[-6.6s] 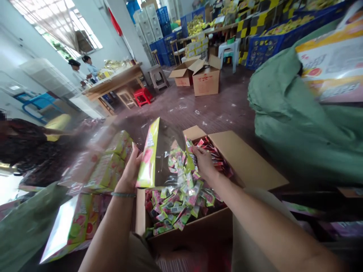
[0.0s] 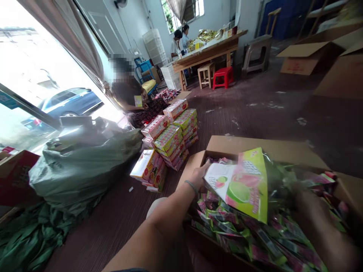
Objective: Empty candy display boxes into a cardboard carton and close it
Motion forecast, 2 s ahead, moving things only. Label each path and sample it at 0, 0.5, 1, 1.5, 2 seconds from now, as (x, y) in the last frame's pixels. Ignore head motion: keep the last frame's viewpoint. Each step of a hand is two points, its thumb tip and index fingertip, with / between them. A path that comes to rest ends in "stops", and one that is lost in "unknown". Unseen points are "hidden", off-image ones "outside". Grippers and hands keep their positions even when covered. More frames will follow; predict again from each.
green guava candy display box: hidden (230, 169) (221, 165) (218, 160) (206, 176)

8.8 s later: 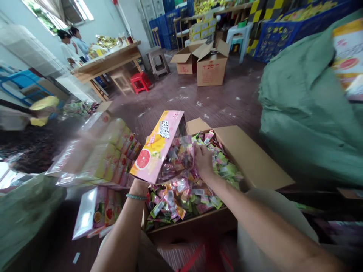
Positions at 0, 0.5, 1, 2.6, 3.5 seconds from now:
pink grapefruit candy display box: (163, 147) (162, 147) (151, 153) hidden (97, 155)
left hand: (145, 150)/(150, 145) (124, 148)/(151, 145) (142, 165)/(137, 152) unknown
right hand: (197, 142)/(196, 153) (198, 143)/(196, 153) (184, 155)/(181, 154) (185, 184)/(180, 169) (188, 173)/(186, 159)

